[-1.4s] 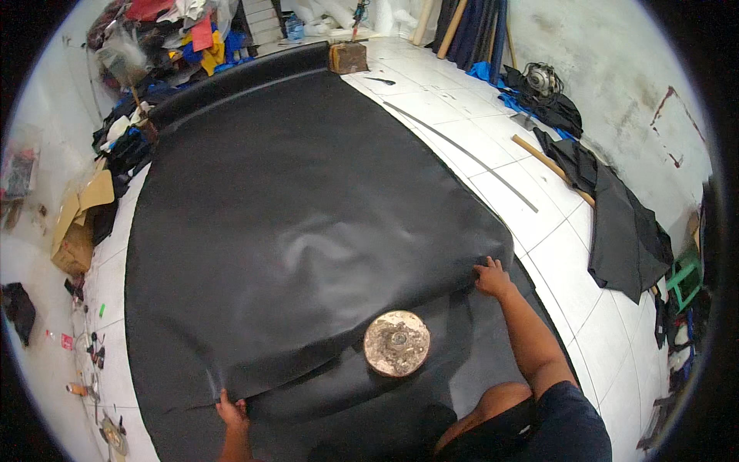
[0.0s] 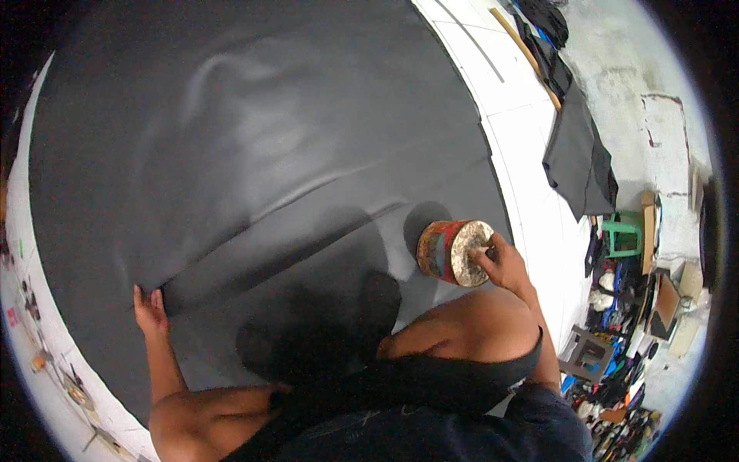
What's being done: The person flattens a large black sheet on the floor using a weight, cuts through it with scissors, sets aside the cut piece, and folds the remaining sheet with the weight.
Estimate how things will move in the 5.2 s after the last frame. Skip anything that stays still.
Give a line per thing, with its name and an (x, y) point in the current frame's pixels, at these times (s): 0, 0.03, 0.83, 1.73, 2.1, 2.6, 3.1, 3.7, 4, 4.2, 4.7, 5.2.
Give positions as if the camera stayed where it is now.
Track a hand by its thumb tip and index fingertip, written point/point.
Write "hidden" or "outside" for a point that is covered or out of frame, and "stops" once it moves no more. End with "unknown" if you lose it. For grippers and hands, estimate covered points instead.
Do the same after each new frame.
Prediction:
large black vinyl sheet: (260, 127) (260, 125) (265, 93) (278, 83) (279, 83) (291, 77) (254, 118) (181, 178) (158, 178) (139, 190) (170, 122) (201, 66)
left hand: (134, 286)/(140, 284) (133, 287)/(139, 285) (152, 317)/(155, 324) (159, 328)/(151, 322) (164, 329)/(163, 331) (166, 330)/(168, 331) (179, 333)/(169, 329) (155, 322)/(164, 328) (141, 332)/(143, 340) (134, 347)/(136, 355) (217, 302)/(202, 279) (220, 305)/(206, 281)
right hand: (476, 251)/(487, 245) (474, 251)/(486, 244) (430, 152)/(451, 145) (469, 149)/(472, 157) (469, 155)/(471, 164) (468, 159)/(471, 170) (469, 138)/(487, 144) (346, 235)/(335, 215) (348, 230)/(336, 212) (338, 230)/(322, 212) (336, 244)/(330, 215) (475, 241)/(494, 232)

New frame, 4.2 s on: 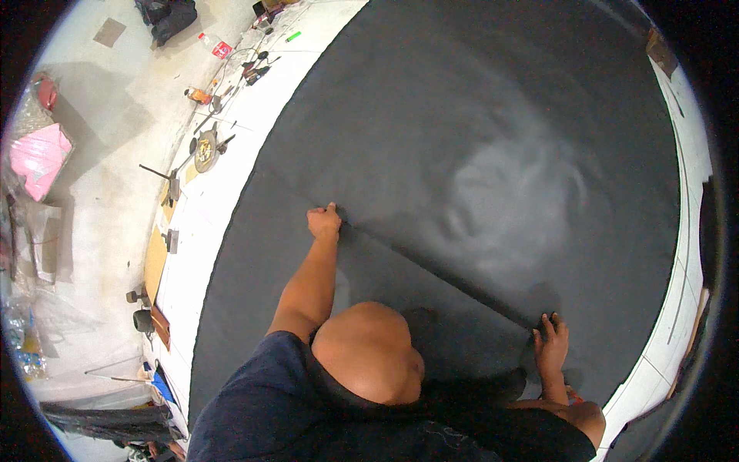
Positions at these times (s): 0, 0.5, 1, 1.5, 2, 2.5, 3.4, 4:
large black vinyl sheet: (485, 156) (546, 154) (584, 146) (573, 153) (562, 185) (591, 74) stops
red tin can weight: (573, 396) (573, 396) (569, 417) (577, 406) (583, 301) (587, 298) (594, 281) (594, 281)
left hand: (330, 206)/(320, 210) (442, 276)/(454, 253) (438, 279)/(453, 257) (440, 273)/(466, 248) (436, 275)/(464, 248) (464, 268)/(472, 234) unknown
right hand: (539, 333)/(547, 315) (532, 340)/(549, 321) (574, 427)/(583, 435) (588, 410)/(592, 417) (593, 304)/(603, 310) (585, 330)/(605, 308) unknown

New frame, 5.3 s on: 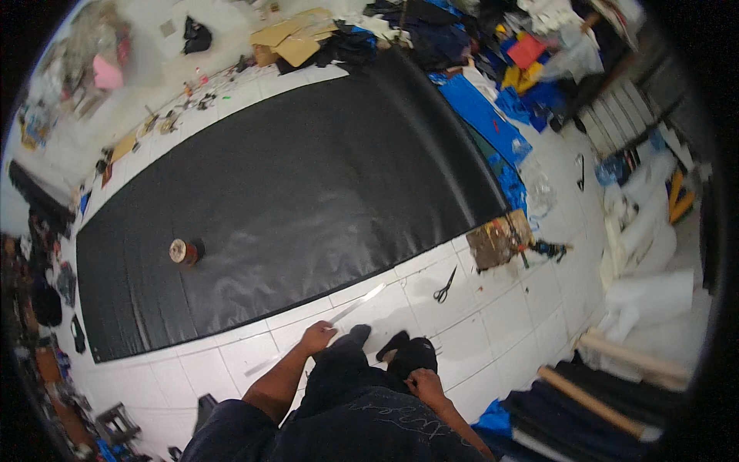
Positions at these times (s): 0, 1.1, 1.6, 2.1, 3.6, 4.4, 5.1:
large black vinyl sheet: (323, 191) (343, 227) (303, 220) (291, 219) (363, 219) (357, 217) (347, 197)
black-handled scissors: (445, 288) hidden hidden hidden (395, 280) (393, 278) (391, 269)
left hand: (337, 331)/(331, 327) (316, 285)/(317, 289) (324, 284)/(322, 290) (325, 282)/(323, 289) (385, 267)/(385, 263) (385, 269)/(384, 266) (388, 281)/(385, 267)
right hand: (404, 382)/(410, 378) (387, 269)/(381, 258) (416, 271)/(418, 266) (401, 281)/(402, 281) (396, 288)/(400, 295) (393, 290)/(399, 295) (389, 279)/(394, 286)

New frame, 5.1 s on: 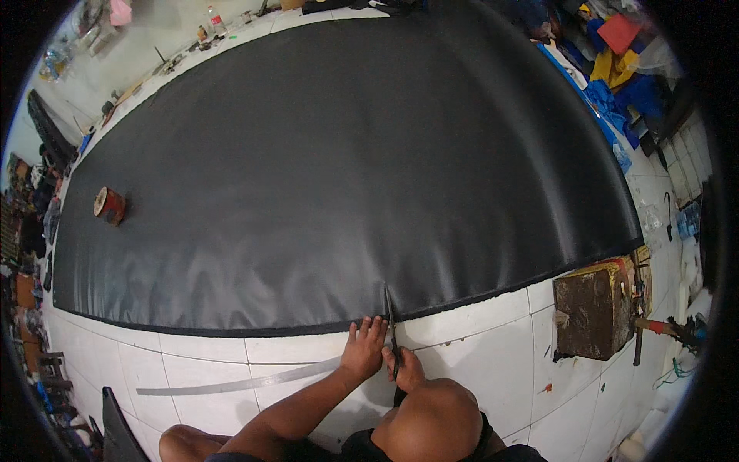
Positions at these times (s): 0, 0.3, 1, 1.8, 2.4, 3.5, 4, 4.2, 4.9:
large black vinyl sheet: (346, 167) (345, 168) (355, 186) (347, 166) (343, 170) (341, 160) (347, 155) (342, 144) (344, 135)
black-handled scissors: (393, 329) (387, 311) (384, 265) (377, 218) (370, 189) (364, 151) (361, 133) stops
left hand: (382, 349)/(384, 320) (377, 347)/(380, 321) (374, 350)/(380, 321) (399, 352)/(391, 316) (393, 354)/(392, 323) (392, 352)/(393, 323) (394, 273)/(373, 253) (366, 194)/(346, 170) (372, 209)/(353, 189)
right hand: (384, 348)/(392, 362) (380, 324)/(385, 340) (377, 278)/(384, 299) (368, 233)/(376, 253) (361, 196)/(367, 218) (354, 153)/(362, 173) (352, 137)/(360, 155) (348, 139)/(353, 158) (354, 140)/(358, 159)

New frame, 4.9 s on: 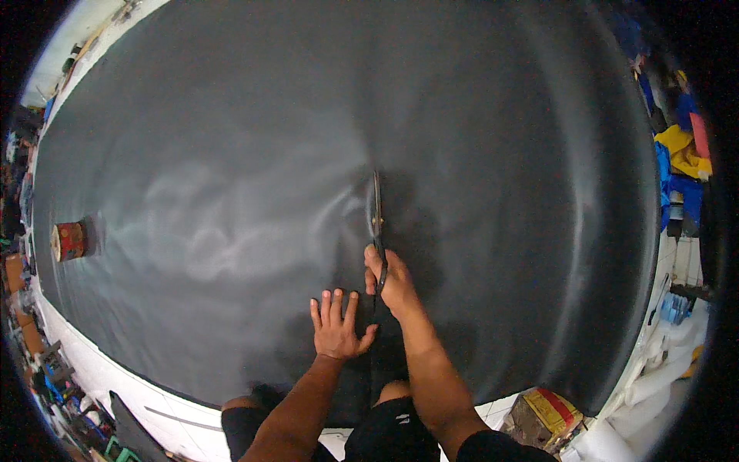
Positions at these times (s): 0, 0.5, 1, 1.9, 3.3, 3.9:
large black vinyl sheet: (352, 196) (351, 177) (352, 161) (358, 154) (357, 120) (356, 107)
black-handled scissors: (378, 225) (378, 158) (370, 140) (372, 58) outside outside
left hand: (373, 325)/(354, 295) (372, 330)/(354, 302) (371, 333)/(353, 305) (364, 309)/(343, 283) (332, 100)/(312, 80) (331, 114)/(312, 93)
right hand: (368, 248)/(368, 269) (366, 178)/(373, 204) (359, 154)/(365, 185) (358, 78)/(365, 106) (358, 19)/(363, 42) outside

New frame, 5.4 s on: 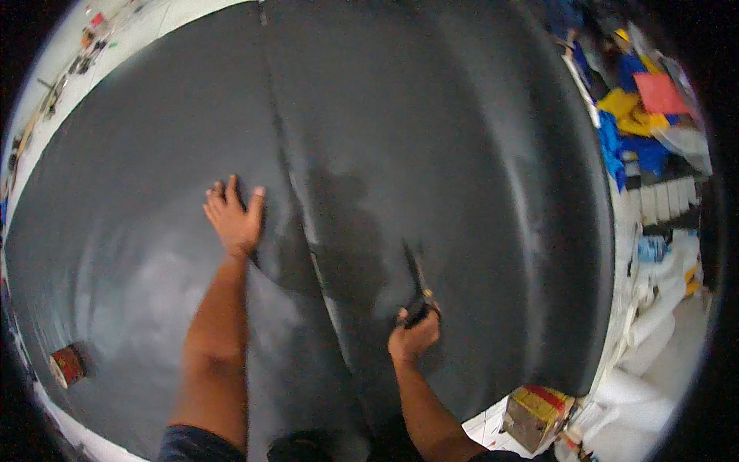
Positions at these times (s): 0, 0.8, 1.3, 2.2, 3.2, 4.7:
large black vinyl sheet: (404, 202) (404, 202) (404, 202) (470, 210) (481, 200) (295, 312)
black-handled scissors: (421, 291) (472, 460) (455, 461) outside stops
left hand: (260, 195)/(231, 180) outside outside outside outside unknown
right hand: (408, 312)/(432, 304) (445, 440)/(454, 435) (436, 443)/(441, 439) (502, 411)/(486, 405) unknown

